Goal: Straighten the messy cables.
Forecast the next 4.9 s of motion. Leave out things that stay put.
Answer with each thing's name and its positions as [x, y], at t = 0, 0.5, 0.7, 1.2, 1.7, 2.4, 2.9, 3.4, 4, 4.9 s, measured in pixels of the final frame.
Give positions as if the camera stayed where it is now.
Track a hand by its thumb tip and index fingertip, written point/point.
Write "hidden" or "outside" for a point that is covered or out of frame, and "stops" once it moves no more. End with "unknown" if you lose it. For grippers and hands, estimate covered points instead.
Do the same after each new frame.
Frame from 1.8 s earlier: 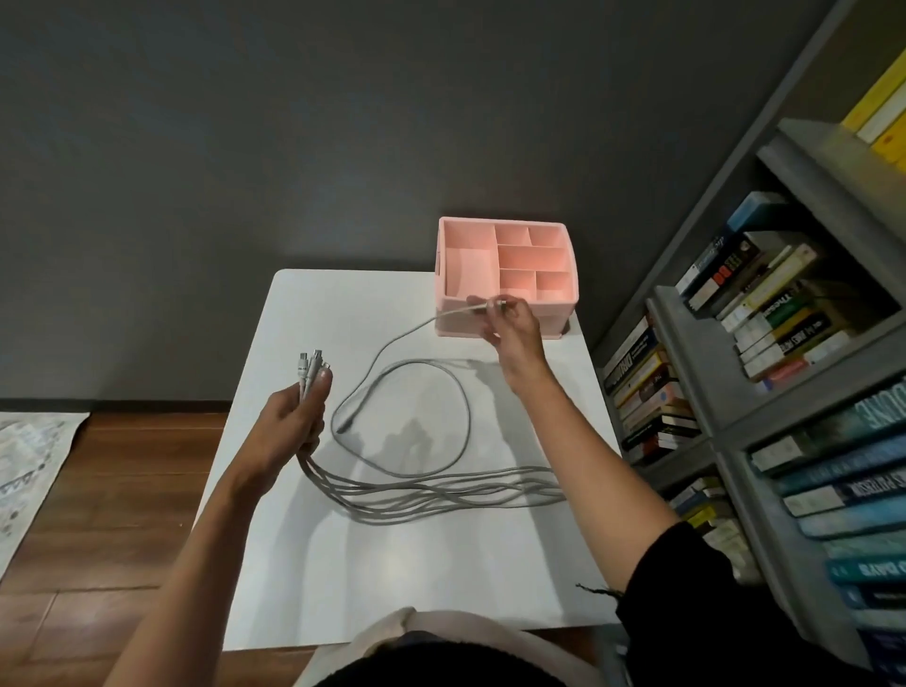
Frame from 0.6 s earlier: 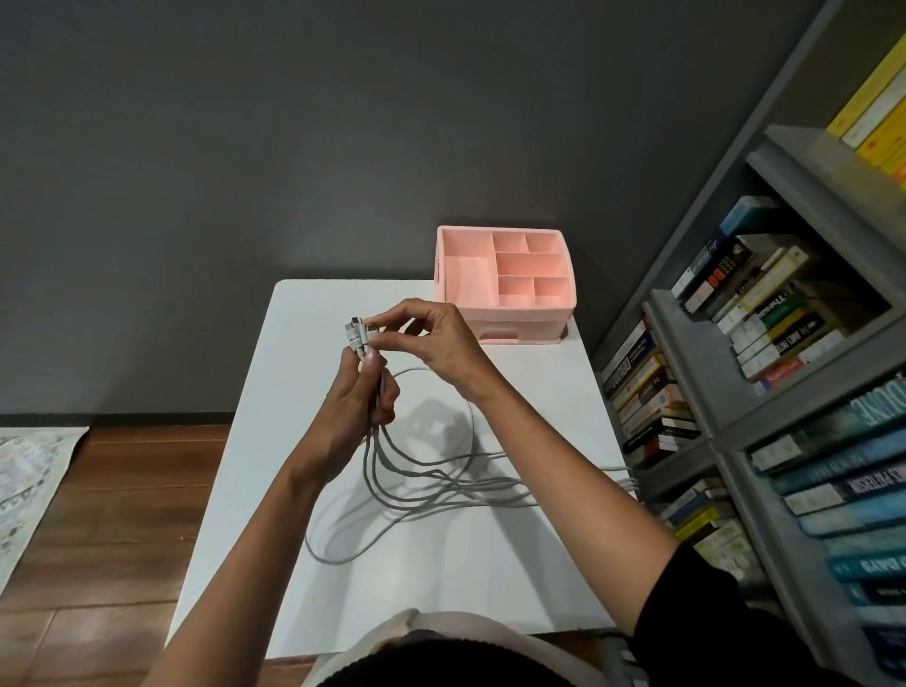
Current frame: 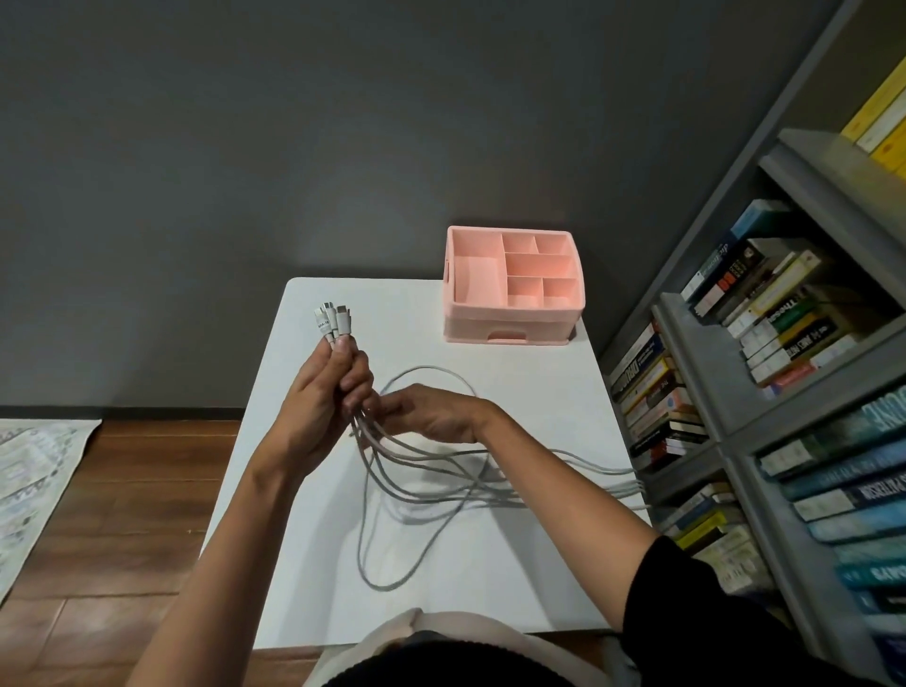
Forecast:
bundle of grey cables: [425, 475] [424, 455] [427, 459] [433, 466] [427, 467] [453, 493] [451, 491] [453, 497] stops
left hand: [348, 336]/[348, 361] [284, 351]/[292, 369] [284, 352]/[292, 366] [275, 360]/[281, 375] [258, 371]/[267, 382] [433, 387]/[447, 401] [404, 429]/[404, 445] [360, 432]/[354, 453] [362, 442]/[363, 463] [362, 421]/[360, 440]
right hand: [378, 429]/[365, 433] [397, 402]/[405, 431] [410, 430]/[427, 452] [491, 435]/[517, 445] [550, 460]/[567, 473] [475, 417]/[484, 445] [511, 424]/[529, 442] [589, 430]/[590, 441] [575, 422]/[572, 420] [592, 405]/[590, 424]

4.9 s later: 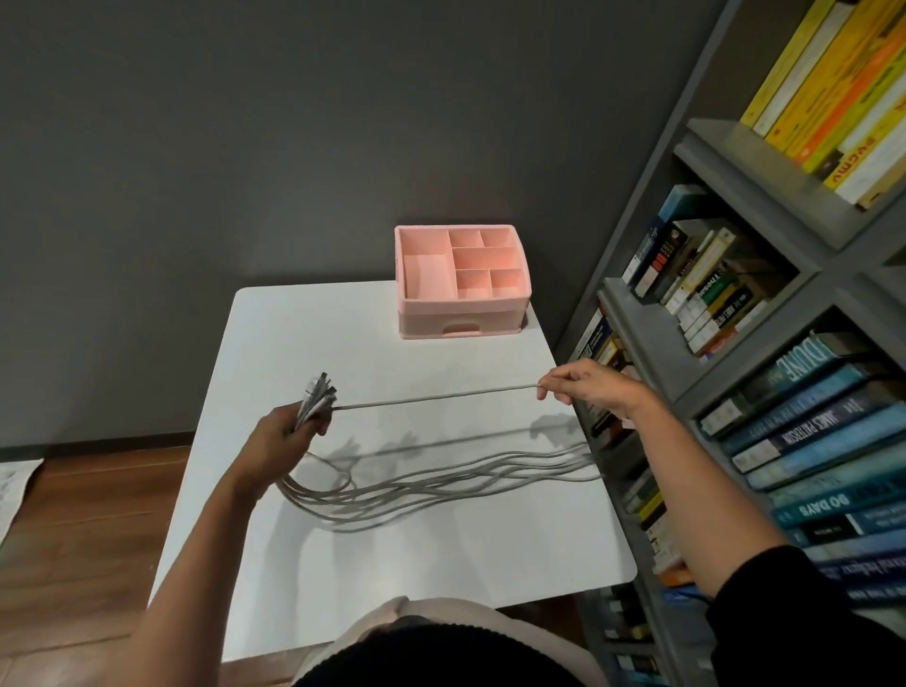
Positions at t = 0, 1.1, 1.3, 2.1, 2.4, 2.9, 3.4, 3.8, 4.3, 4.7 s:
bundle of grey cables: [411, 489] [426, 485] [422, 484] [438, 486] [437, 480] [440, 475] [417, 457] [417, 444] [404, 437] [414, 402]
left hand: [317, 419]/[315, 438] [397, 414]/[393, 430] [401, 412]/[390, 433] [384, 414]/[382, 437] [405, 412]/[404, 433] [403, 385]/[394, 397] [306, 373]/[325, 378] [342, 315]/[362, 347] [294, 292]/[316, 328] [235, 303]/[261, 339]
right hand: [540, 383]/[539, 401] [488, 378]/[489, 399] [501, 387]/[501, 405] [614, 393]/[603, 401] [600, 440]/[591, 440] [495, 400]/[487, 411] [605, 444]/[606, 444] [480, 407]/[474, 409] [445, 427]/[475, 474] [590, 417]/[601, 445]

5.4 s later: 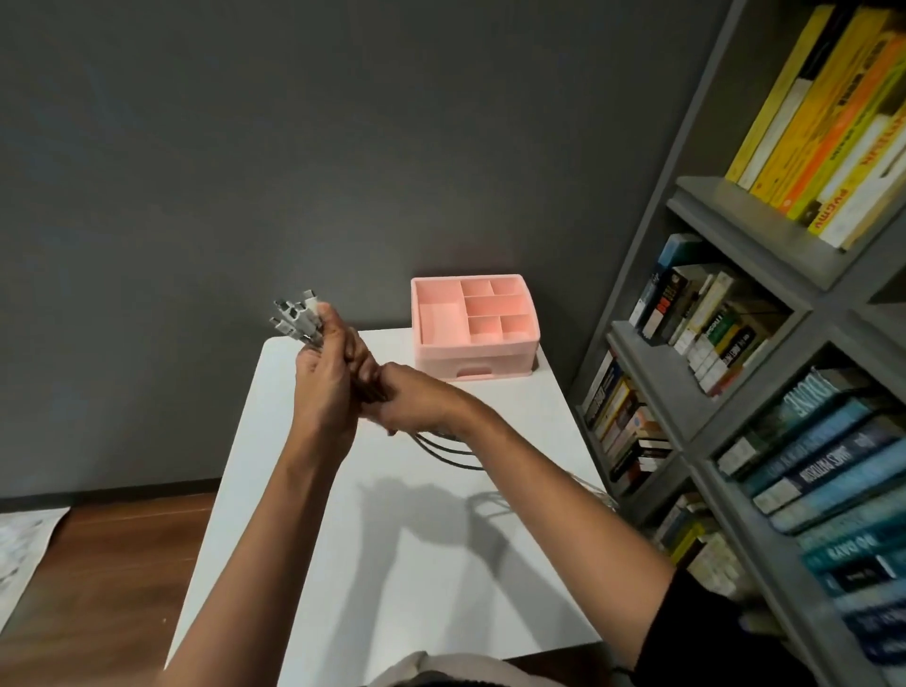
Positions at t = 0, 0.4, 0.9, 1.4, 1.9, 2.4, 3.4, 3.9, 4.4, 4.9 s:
bundle of grey cables: [425, 441] [465, 467] [439, 447] [438, 444] [434, 447] [410, 444] [459, 439] [465, 421] [456, 411] [425, 406]
left hand: [328, 298]/[346, 357] [334, 326]/[347, 383] [313, 303]/[328, 356] [306, 314]/[323, 364] [303, 316]/[316, 365] [253, 332]/[272, 376] [447, 417]/[447, 459] [446, 400]/[440, 429] [420, 376]/[408, 406] [363, 362]/[356, 395]
right hand: [361, 411]/[363, 421] [387, 411]/[409, 450] [458, 448]/[465, 468] [465, 456]/[479, 480] [496, 476]/[508, 502] [518, 486]/[531, 501] [472, 430]/[478, 438] [494, 434]/[505, 462] [521, 446]/[531, 473] [537, 458]/[548, 478]

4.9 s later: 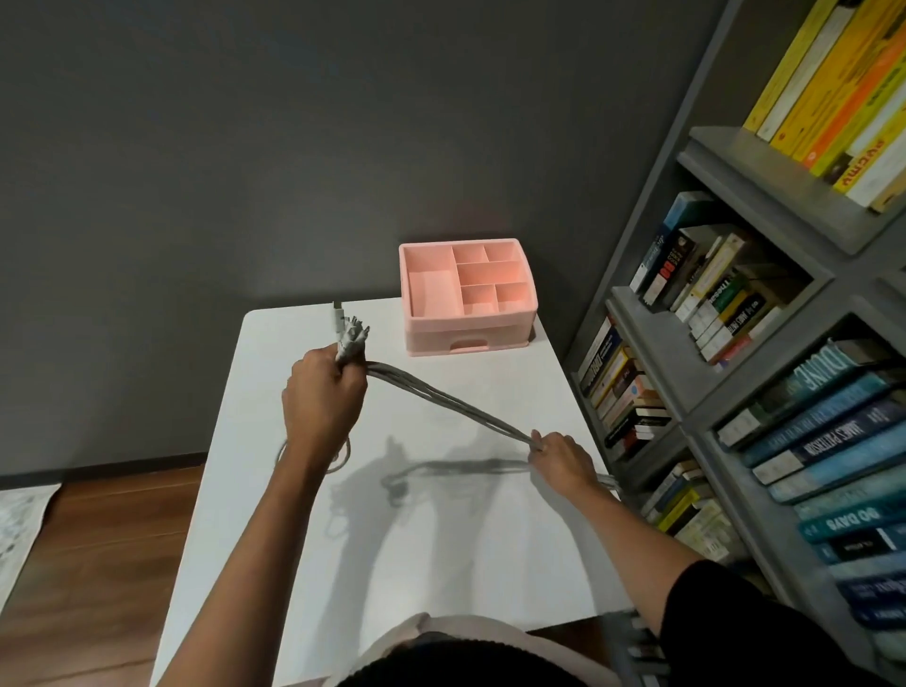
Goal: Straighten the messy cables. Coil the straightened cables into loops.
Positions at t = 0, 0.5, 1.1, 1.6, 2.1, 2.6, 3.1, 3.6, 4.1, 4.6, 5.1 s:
bundle of grey cables: [418, 387] [398, 407] [455, 392] [453, 432] [438, 408] [476, 390] [464, 425] [481, 427] [400, 423] [349, 371] [402, 368]
left hand: [348, 344]/[340, 383] [316, 396]/[312, 409] [444, 363]/[457, 361] [456, 364]/[454, 395] [446, 365]/[427, 389] [461, 371]/[449, 398] [550, 392]/[536, 389] [481, 350]/[491, 356] [327, 243]/[359, 288] [196, 310]/[232, 311] [263, 370]/[253, 367]
right hand: [535, 435]/[547, 455] [550, 424]/[564, 440] [496, 363]/[511, 379] [484, 359]/[497, 392] [509, 387]/[525, 422] [552, 396]/[558, 429] [578, 430]/[586, 423] [584, 443]/[579, 437] [391, 434]/[379, 357] [359, 367]/[383, 393] [410, 341]/[455, 372]

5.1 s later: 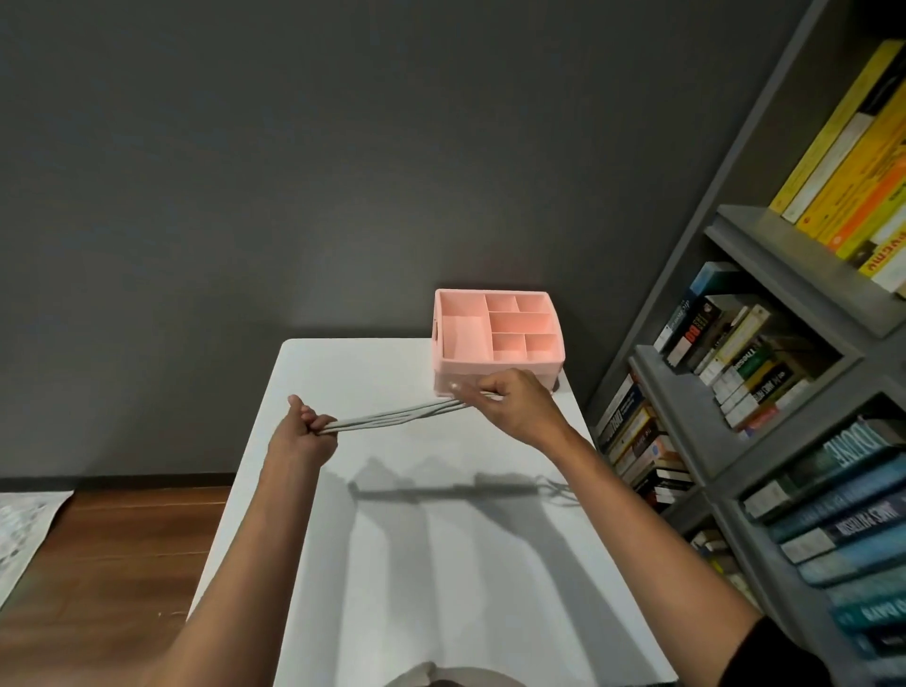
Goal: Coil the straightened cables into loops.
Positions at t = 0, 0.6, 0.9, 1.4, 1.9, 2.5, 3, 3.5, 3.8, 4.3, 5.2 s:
bundle of grey cables: [439, 408] [464, 400] [484, 379] [501, 354] [453, 351] [441, 366] [462, 443] [468, 434] [476, 450] [485, 462] [472, 435]
left hand: [307, 398]/[300, 394] [371, 424]/[361, 426] [456, 369]/[470, 436] [429, 362]/[402, 399] [353, 306]/[359, 329] [330, 302]/[336, 320] [423, 358]/[437, 375] [456, 397]/[467, 417] [476, 412]/[469, 431] [481, 413]/[481, 419] [435, 373]/[418, 401]
right hand: [452, 383]/[490, 416] [456, 380]/[466, 403] [471, 353]/[482, 385] [530, 333]/[550, 355] [534, 393]/[544, 414] [532, 430]/[529, 454] [511, 442]/[500, 445] [481, 373]/[507, 420] [486, 374]/[519, 407] [454, 406]/[475, 430] [487, 418]/[498, 433]

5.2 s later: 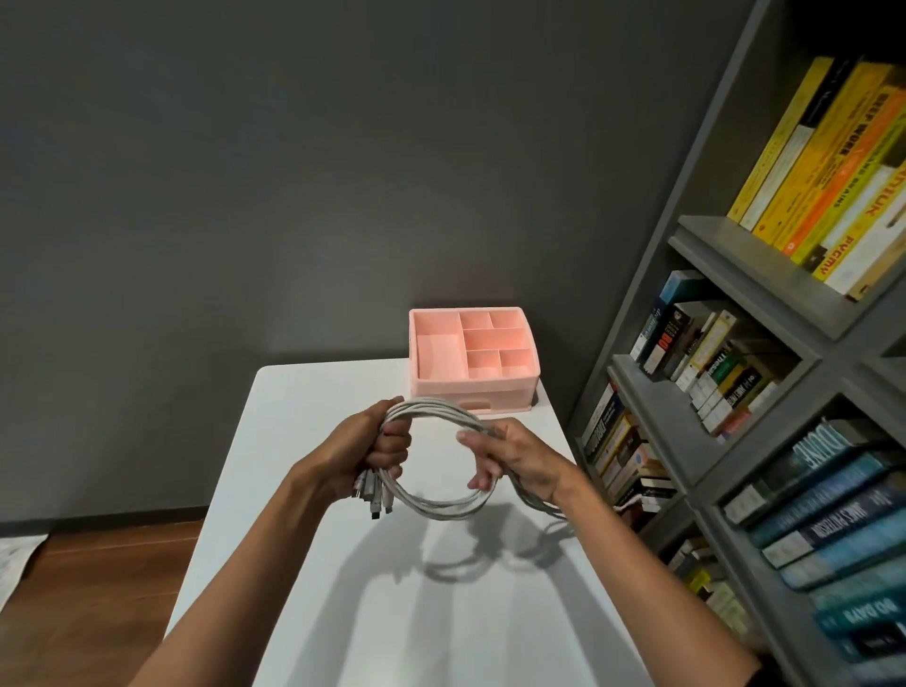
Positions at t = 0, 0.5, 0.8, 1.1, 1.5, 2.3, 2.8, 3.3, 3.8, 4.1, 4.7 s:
bundle of grey cables: [439, 459] [449, 450] [439, 437] [456, 421] [419, 439] [424, 446] [429, 444] [431, 446] [428, 440] [432, 439] [427, 424]
left hand: [401, 398]/[382, 428] [420, 388]/[387, 428] [404, 376]/[376, 417] [425, 367]/[394, 414] [401, 374]/[365, 409] [422, 372]/[379, 403] [408, 379]/[403, 430] [394, 374]/[409, 444] [423, 365]/[406, 406] [425, 364]/[416, 404] [413, 354]/[409, 391]
right hand: [454, 440]/[465, 456] [441, 422]/[451, 413] [450, 422]/[469, 415] [418, 446]/[453, 486] [428, 437]/[438, 413] [414, 400]/[433, 402] [421, 381]/[441, 413] [424, 383]/[443, 412] [423, 395]/[446, 406] [434, 395]/[451, 397] [452, 391]/[456, 372]

